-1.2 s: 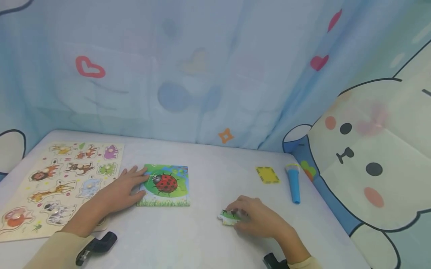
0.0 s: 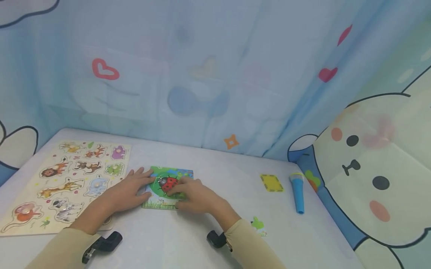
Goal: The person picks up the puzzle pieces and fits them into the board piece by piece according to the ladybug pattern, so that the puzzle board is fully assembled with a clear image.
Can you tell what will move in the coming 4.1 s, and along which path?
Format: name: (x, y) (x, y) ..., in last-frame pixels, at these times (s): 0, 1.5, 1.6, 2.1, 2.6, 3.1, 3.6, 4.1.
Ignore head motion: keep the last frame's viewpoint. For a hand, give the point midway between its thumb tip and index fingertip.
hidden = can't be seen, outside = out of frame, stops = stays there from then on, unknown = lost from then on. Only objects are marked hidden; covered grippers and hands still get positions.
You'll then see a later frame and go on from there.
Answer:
green and white jigsaw piece: (259, 226) (259, 226) (259, 226) (259, 226) (260, 227) (241, 218) (211, 204) (188, 198)
right hand: (186, 198) (228, 205) (233, 207) (257, 214) (265, 225) (248, 216) (220, 203) (200, 198)

